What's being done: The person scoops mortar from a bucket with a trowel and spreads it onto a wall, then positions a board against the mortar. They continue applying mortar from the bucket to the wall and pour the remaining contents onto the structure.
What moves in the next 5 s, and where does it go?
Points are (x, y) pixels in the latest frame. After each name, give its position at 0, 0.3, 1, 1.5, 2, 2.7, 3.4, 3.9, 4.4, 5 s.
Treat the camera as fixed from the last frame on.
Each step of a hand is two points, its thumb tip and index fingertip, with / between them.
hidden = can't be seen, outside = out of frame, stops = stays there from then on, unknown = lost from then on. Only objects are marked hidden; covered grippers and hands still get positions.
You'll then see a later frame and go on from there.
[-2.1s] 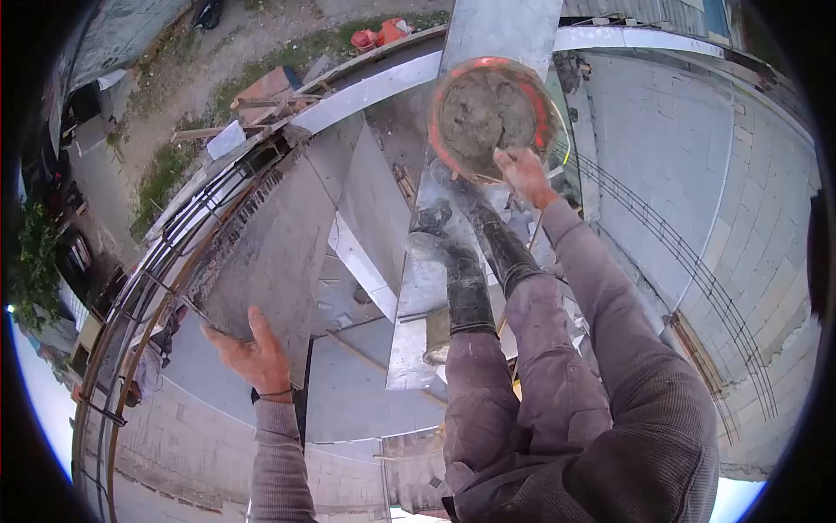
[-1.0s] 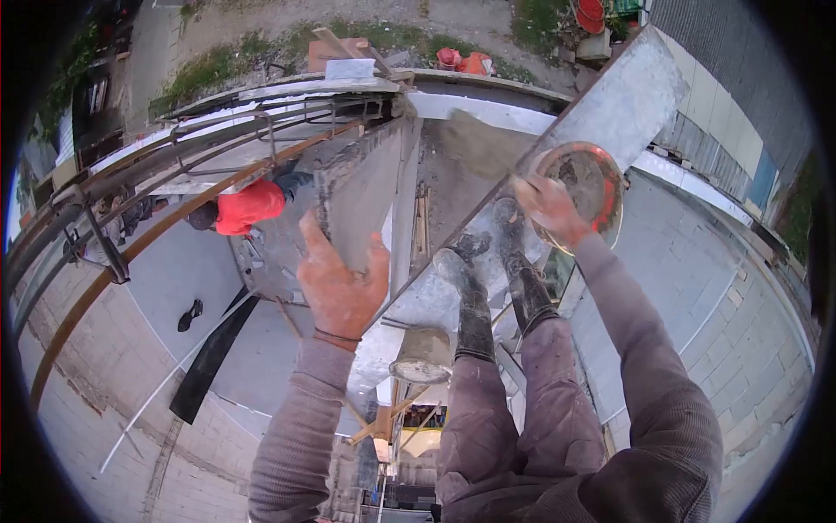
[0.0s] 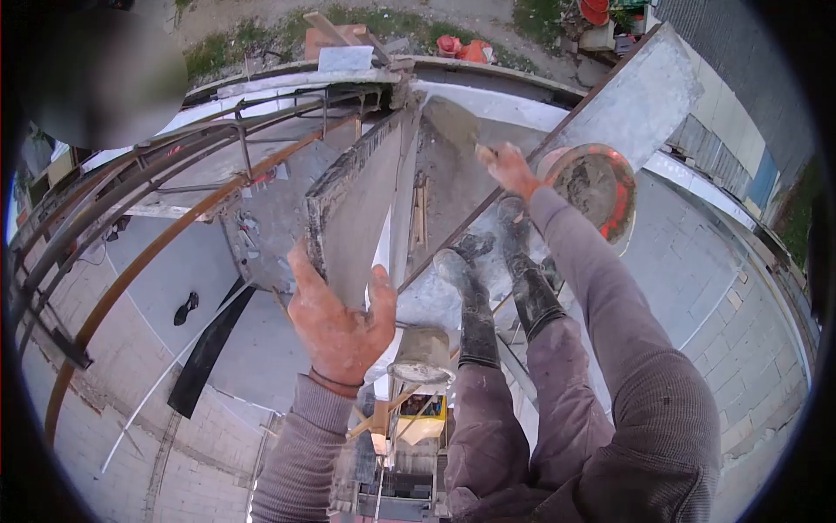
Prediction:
metal mason's trowel: (461, 131) (429, 106) (601, 251) (589, 196) (584, 205) (585, 213) (593, 228) (411, 107) (565, 194) (580, 190)
right hand: (482, 154)/(487, 151) (445, 117)/(453, 123) (602, 286)/(609, 281) (594, 208)/(596, 211) (589, 229)/(589, 225) (591, 237)/(590, 252) (611, 260)/(615, 275) (430, 145)/(429, 127) (578, 258)/(587, 240) (582, 213)/(582, 209)

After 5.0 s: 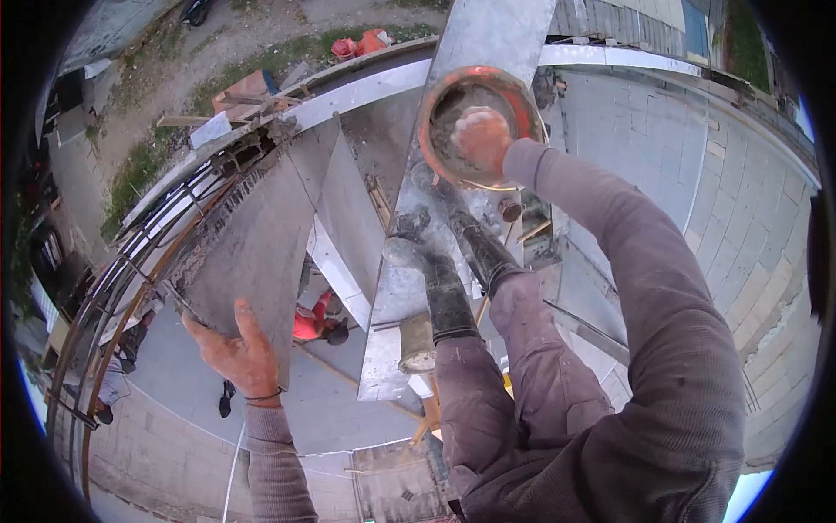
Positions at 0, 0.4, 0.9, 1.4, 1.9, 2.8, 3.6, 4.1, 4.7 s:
metal mason's trowel: (457, 123) (462, 132) (470, 138) (490, 141) (258, 146) (517, 97) (474, 135) (483, 141) (366, 137)
right hand: (471, 143)/(470, 139) (469, 157)/(473, 157) (484, 154)/(487, 173) (530, 162)/(533, 174) (296, 172)/(290, 165) (539, 123)/(537, 123) (497, 149)/(504, 154) (516, 168)/(524, 183) (427, 164)/(425, 155)

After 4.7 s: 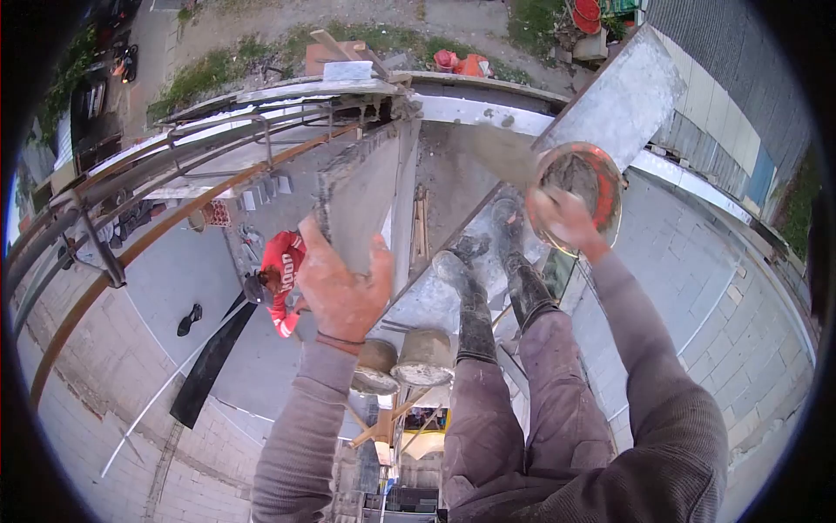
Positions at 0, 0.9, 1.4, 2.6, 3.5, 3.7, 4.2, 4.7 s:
metal mason's trowel: (504, 160) (616, 204) (583, 203) (558, 218) (459, 140) (400, 114) (579, 209) (585, 203)
left hand: (376, 240)/(319, 209) (374, 238)/(317, 213) (372, 237)/(323, 207) (360, 233)/(312, 204) (375, 242)/(315, 214) (373, 240)/(315, 209) (377, 242)/(327, 211) (364, 235)/(309, 206)
right hand: (542, 207)/(542, 198) (623, 250)/(626, 244) (608, 214)/(608, 213) (569, 249)/(578, 253) (495, 189)/(493, 176) (419, 145)/(419, 134) (597, 261)/(597, 252) (560, 205)/(562, 200)

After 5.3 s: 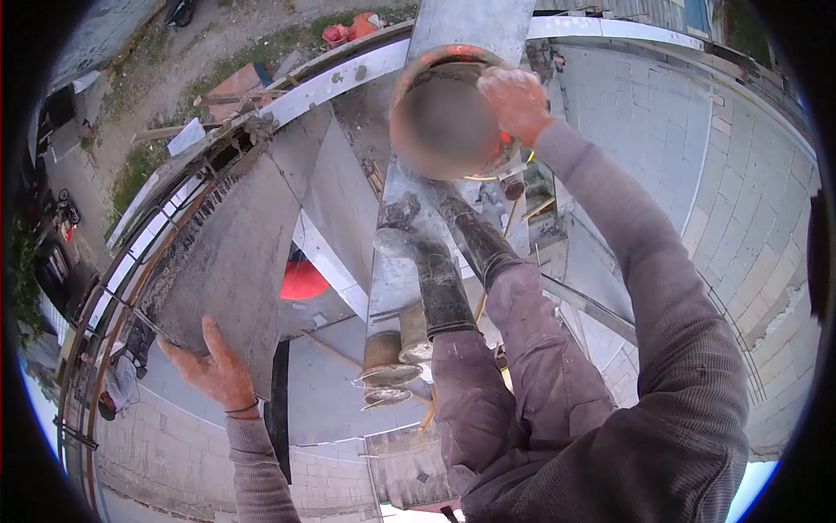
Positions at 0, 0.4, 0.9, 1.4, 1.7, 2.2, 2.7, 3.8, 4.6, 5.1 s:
metal mason's trowel: (470, 102) (463, 113) (455, 123) (454, 133) (459, 145) (290, 144) (306, 118) (276, 110) (481, 134) (464, 131)
right hand: (489, 92)/(492, 92) (476, 97)/(477, 97) (477, 132)/(484, 132) (495, 153)/(502, 149) (497, 165)/(508, 174) (351, 175)/(346, 165) (344, 151)/(347, 141) (300, 101)/(326, 95) (520, 155)/(520, 148) (502, 156)/(500, 149)

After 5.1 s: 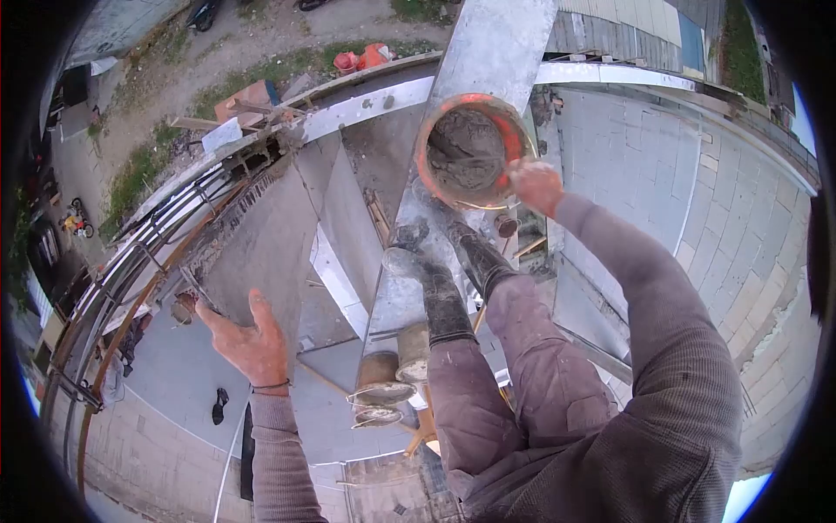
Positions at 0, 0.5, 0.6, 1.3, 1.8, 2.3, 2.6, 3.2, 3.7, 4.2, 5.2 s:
metal mason's trowel: (481, 162) (478, 146) (474, 151) (465, 167) (469, 172) (300, 157) (302, 159) (506, 160) (474, 164) (479, 147) (463, 166)
right hand: (511, 185)/(510, 179) (507, 154)/(505, 150) (505, 160)/(502, 157) (484, 189)/(484, 187) (500, 203)/(511, 204) (347, 185)/(337, 172) (325, 167)/(315, 155) (526, 178)/(527, 168) (509, 189)/(511, 185) (508, 151)/(507, 151) (492, 168)/(494, 168)

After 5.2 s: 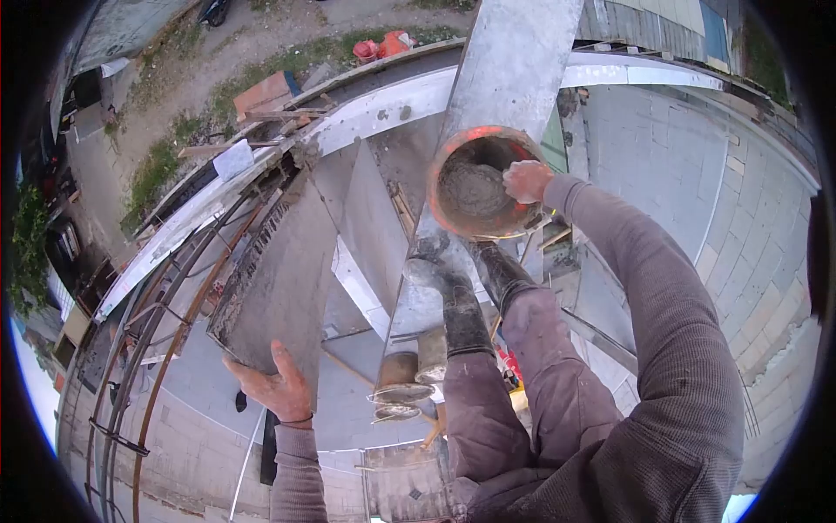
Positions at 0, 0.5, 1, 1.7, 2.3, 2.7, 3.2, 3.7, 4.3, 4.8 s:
metal mason's trowel: (483, 186) (483, 191) (490, 209) (333, 194) (499, 220) (499, 190) (501, 202) (511, 166) (530, 199) (499, 208)
orange mortar bucket: (487, 182) (487, 182) (487, 182) (487, 182) (487, 182) (487, 182) (487, 182) (488, 183) (525, 200) (524, 195)
left hand: (271, 344)/(226, 342) (273, 342)/(229, 337) (272, 342)/(229, 338) (276, 349)/(233, 347) (274, 352)/(232, 346) (274, 343)/(223, 344) (269, 350)/(215, 353) (452, 191)/(445, 173) (504, 212)/(514, 182) (495, 197)/(491, 176)
right hand: (513, 188)/(516, 188) (518, 204)/(522, 200) (531, 223)/(536, 213) (393, 225)/(379, 213) (516, 244)/(517, 234) (522, 186)/(523, 182) (528, 227)/(529, 221) (531, 195)/(535, 188) (548, 219)/(549, 217) (512, 232)/(515, 228)

